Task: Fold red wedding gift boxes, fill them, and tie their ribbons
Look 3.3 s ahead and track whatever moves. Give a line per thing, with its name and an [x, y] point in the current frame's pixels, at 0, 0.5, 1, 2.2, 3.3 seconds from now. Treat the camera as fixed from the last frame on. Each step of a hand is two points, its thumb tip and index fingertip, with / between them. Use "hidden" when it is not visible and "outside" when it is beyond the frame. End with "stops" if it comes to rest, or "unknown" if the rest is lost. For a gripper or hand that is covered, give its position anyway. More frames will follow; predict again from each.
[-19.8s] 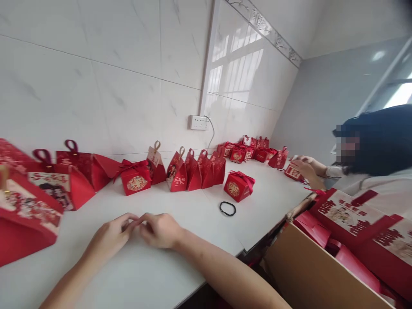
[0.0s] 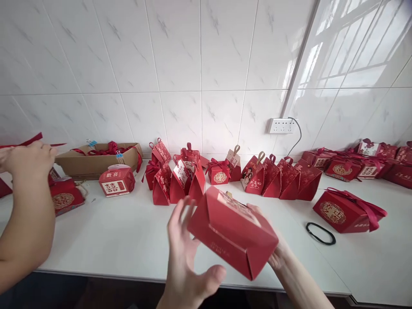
red gift box with couple illustration and gold loop: [232, 230] [241, 214] [236, 192] stops
red triangular gift box: [198, 183] [198, 183] [198, 183] [211, 224] [205, 187]
left hand: [218, 259]/[182, 206] [218, 256]/[199, 225] [195, 247]/[201, 236] [181, 248]/[159, 219] [193, 248]/[195, 237]
right hand: [245, 204]/[236, 204] [242, 224]/[243, 217] unknown

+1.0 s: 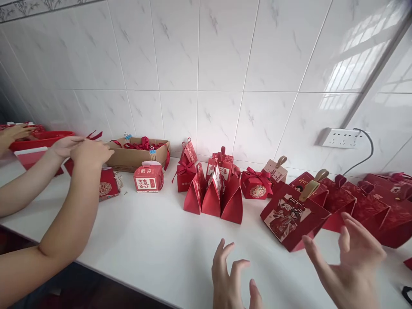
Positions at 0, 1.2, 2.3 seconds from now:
red triangular gift box: [232, 200] [279, 261] [251, 200]
left hand: [241, 277]/[249, 265] [263, 304]/[223, 247] [238, 278]/[241, 264]

